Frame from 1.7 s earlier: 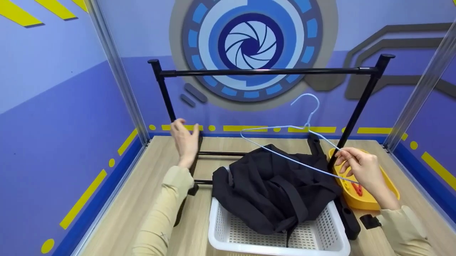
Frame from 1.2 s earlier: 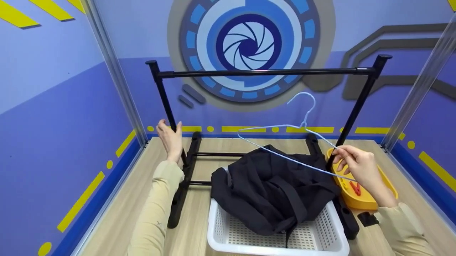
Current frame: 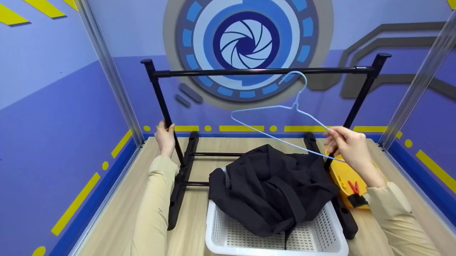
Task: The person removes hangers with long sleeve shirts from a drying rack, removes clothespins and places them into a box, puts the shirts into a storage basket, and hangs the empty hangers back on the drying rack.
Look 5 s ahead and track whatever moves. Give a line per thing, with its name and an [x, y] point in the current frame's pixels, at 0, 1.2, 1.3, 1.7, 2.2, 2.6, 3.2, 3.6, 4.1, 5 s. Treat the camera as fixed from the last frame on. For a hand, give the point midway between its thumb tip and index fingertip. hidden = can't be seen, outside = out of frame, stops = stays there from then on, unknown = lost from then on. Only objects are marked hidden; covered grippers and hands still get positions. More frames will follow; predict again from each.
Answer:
light blue wire hanger: [291, 122] [248, 106] [244, 107] [241, 112] [246, 113] stops
left hand: [175, 126] [176, 126] [175, 126] [175, 126] [176, 127] [176, 127] [176, 126] [175, 127] [173, 129] [209, 148]
right hand: [328, 136] [279, 116] [275, 117] [271, 121] [272, 124] [271, 128] [274, 133] [280, 133] [294, 134] [299, 148]

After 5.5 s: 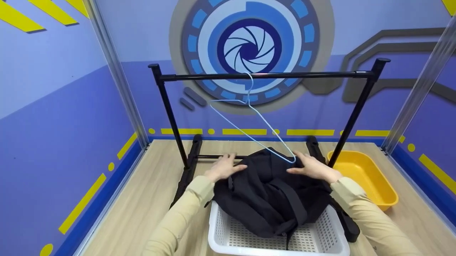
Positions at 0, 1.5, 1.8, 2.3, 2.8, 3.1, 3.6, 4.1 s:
left hand: [244, 161] [256, 174] [255, 172] [254, 169] [258, 172] [257, 176] [263, 188] [262, 210]
right hand: [292, 163] [286, 171] [289, 170] [297, 165] [300, 171] [297, 178] [285, 193] [278, 217]

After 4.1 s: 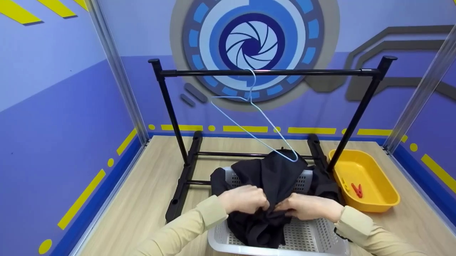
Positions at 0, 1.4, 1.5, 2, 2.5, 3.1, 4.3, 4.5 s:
left hand: [263, 209] [218, 166] [216, 167] [221, 173] [219, 166] [240, 163] [278, 220] [272, 228]
right hand: [279, 216] [318, 168] [316, 169] [317, 170] [313, 164] [303, 172] [286, 210] [286, 217]

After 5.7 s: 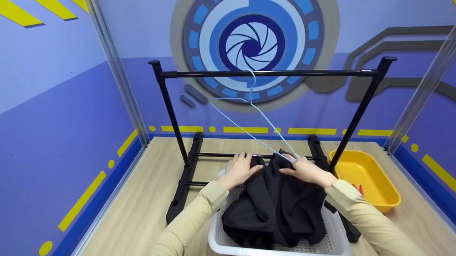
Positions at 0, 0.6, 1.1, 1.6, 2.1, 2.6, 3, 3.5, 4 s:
black long sleeve shirt: [275, 202] [275, 202] [275, 202] [275, 203] [274, 203] [275, 202] [275, 204] [275, 214] [274, 219]
left hand: [259, 163] [263, 161] [264, 162] [266, 168] [259, 166] [260, 167] [261, 175] [263, 195] [257, 204]
right hand: [283, 164] [279, 160] [275, 162] [274, 165] [278, 163] [283, 166] [286, 172] [282, 195] [278, 208]

